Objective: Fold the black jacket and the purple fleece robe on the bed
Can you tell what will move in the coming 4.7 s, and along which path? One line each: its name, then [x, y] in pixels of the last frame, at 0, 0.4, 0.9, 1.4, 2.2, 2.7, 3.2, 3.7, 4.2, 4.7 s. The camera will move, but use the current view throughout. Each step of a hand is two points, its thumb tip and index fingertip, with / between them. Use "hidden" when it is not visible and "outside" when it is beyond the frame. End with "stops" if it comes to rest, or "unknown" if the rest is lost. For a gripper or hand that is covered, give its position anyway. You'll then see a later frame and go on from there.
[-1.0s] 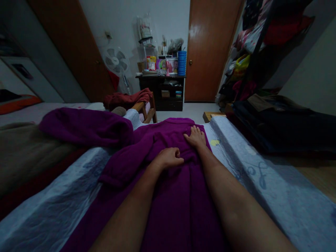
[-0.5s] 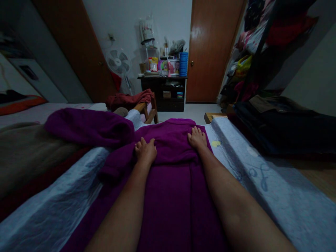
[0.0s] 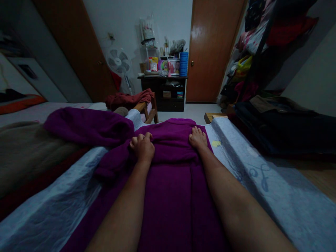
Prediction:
left hand: [149, 142]/[151, 139] [166, 143]/[169, 139] [185, 157]/[186, 149] [185, 154]/[189, 155] [183, 153]/[182, 147] [176, 148]/[169, 144] [174, 152]/[179, 141] [177, 148]/[169, 141] [156, 142]/[155, 136] [155, 142]/[158, 140]
right hand: [191, 134]/[193, 128] [189, 135]/[190, 128] [189, 134]/[188, 132] [189, 134]/[188, 131] [183, 136]/[188, 130] [176, 140]/[178, 134] [178, 140]/[178, 133] [178, 139]/[178, 132] [181, 137]/[179, 135] [183, 139]/[181, 127]

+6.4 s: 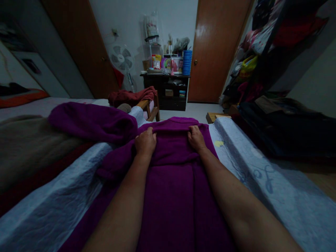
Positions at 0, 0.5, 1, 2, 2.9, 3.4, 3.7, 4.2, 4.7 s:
left hand: [155, 133]/[153, 132] [165, 136]/[167, 130] [179, 147]/[175, 141] [170, 168]/[171, 156] [175, 147]/[178, 145] [175, 150]/[177, 150] [176, 149]/[180, 150] [176, 155]/[178, 156] [176, 163]/[178, 161]
right hand: [190, 132]/[187, 128] [185, 136]/[187, 126] [183, 137]/[182, 132] [184, 137]/[180, 134] [179, 132]/[176, 128] stops

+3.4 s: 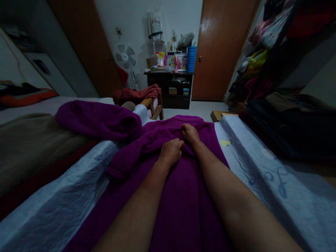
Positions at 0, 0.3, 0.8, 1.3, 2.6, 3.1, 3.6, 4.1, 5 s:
purple fleece robe: [172, 172] [172, 172] [172, 172] [172, 172] [172, 172] [172, 176] [170, 175] [164, 181] [162, 222]
left hand: [180, 149]/[182, 149] [181, 148]/[185, 149] [180, 155]/[183, 155] [181, 163]/[183, 161] [195, 154]/[187, 141] [190, 150]/[182, 140] [182, 151]/[183, 145] [129, 163]/[136, 148] [217, 246]/[220, 218]
right hand: [184, 130]/[180, 129] [185, 130]/[181, 128] [184, 130]/[181, 129] [184, 129]/[181, 129] [195, 130]/[197, 127] [196, 132]/[198, 129] [194, 153]/[192, 149] [191, 172]/[199, 150] unknown

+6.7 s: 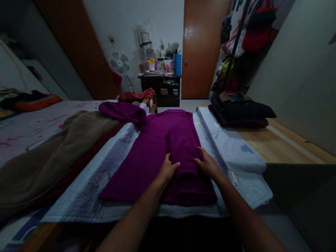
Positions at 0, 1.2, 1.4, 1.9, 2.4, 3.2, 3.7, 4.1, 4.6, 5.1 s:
left hand: [181, 161]/[175, 153] [170, 133]/[166, 131] [172, 135]/[167, 131] [174, 135]/[171, 128] [187, 148]/[184, 140] [178, 141]/[178, 137] [183, 142]/[179, 136] [181, 143]/[181, 136] [180, 130]/[181, 128] [185, 132]/[184, 127]
right hand: [195, 158]/[196, 147] [196, 181]/[185, 164] [198, 177]/[184, 167] [188, 169]/[183, 162] [189, 173]/[187, 160] [177, 175]/[172, 164] [187, 176]/[181, 176] [186, 138]/[184, 133] [185, 140]/[184, 135] [187, 138]/[185, 131]

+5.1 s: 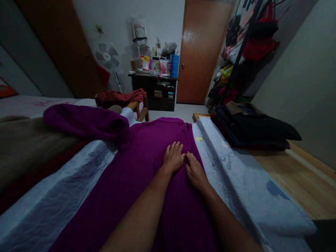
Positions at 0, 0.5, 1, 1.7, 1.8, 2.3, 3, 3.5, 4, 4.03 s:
left hand: [184, 154]/[183, 145] [181, 148]/[183, 147] [181, 148]/[181, 147] [174, 143]/[173, 142] [173, 141]/[175, 140] [172, 141]/[178, 139] [171, 140]/[171, 139] [169, 144]/[169, 145] [177, 145]/[174, 144] [177, 146]/[174, 143]
right hand: [187, 164]/[184, 153] [183, 134]/[185, 130] [181, 128]/[182, 128] [184, 127]/[184, 128] [185, 128]/[184, 128] [185, 130]/[184, 122] [185, 130]/[181, 124] stops

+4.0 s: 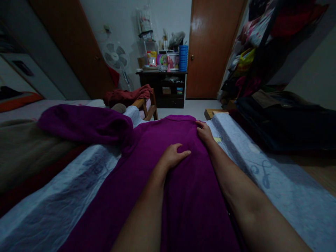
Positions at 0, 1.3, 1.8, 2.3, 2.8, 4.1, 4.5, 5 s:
left hand: [190, 151]/[185, 147] [207, 164]/[201, 150] [207, 164]/[199, 149] unknown
right hand: [198, 129]/[194, 122] [198, 128]/[199, 119] [190, 131]/[193, 126] [189, 130]/[195, 125] [189, 130]/[196, 123] [192, 128]/[198, 122] stops

